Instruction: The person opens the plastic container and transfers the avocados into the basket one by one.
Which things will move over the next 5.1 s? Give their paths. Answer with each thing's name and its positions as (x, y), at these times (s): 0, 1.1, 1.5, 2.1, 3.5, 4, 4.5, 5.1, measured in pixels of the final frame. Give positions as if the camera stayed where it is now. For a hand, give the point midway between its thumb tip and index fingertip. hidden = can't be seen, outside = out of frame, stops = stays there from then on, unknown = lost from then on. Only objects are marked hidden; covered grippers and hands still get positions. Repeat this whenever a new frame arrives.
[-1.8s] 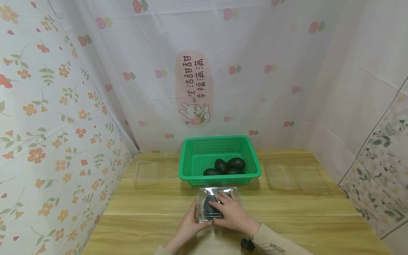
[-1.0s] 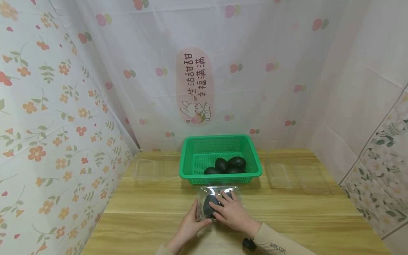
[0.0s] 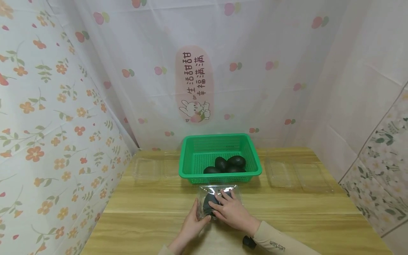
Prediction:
right hand: (213, 209) (214, 204) (214, 202) (214, 201) (215, 195) (214, 196) (213, 196) (214, 192)

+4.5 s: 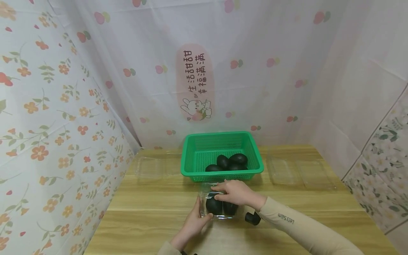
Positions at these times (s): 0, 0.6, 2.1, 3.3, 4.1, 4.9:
clear plastic clamshell container: (221, 200) (221, 202) (222, 203) (226, 205) stops
left hand: (207, 206) (204, 206) (199, 209) (196, 201) (195, 197) (197, 195)
right hand: (215, 194) (216, 190) (228, 186) (245, 186) (253, 194) (260, 206)

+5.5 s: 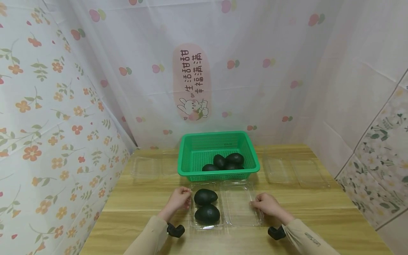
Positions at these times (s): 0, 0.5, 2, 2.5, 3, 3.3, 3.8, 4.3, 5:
right hand: (256, 207) (258, 204) (249, 197) (225, 188) (207, 191) (202, 192) (200, 194) (200, 197) (200, 199)

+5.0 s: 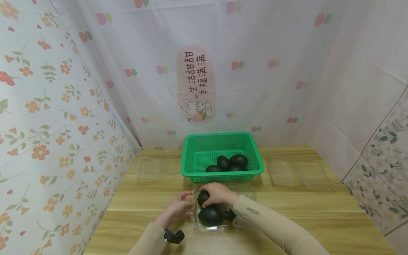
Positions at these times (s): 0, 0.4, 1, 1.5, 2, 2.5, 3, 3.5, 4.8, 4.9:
dark green avocado: (208, 198) (209, 198) (208, 196) (208, 195) (209, 193) (209, 191) (208, 188) (208, 184) (205, 167) (205, 166)
right hand: (204, 200) (204, 200) (204, 198) (203, 197) (204, 196) (204, 193) (204, 188) (204, 185) (199, 168) (200, 167)

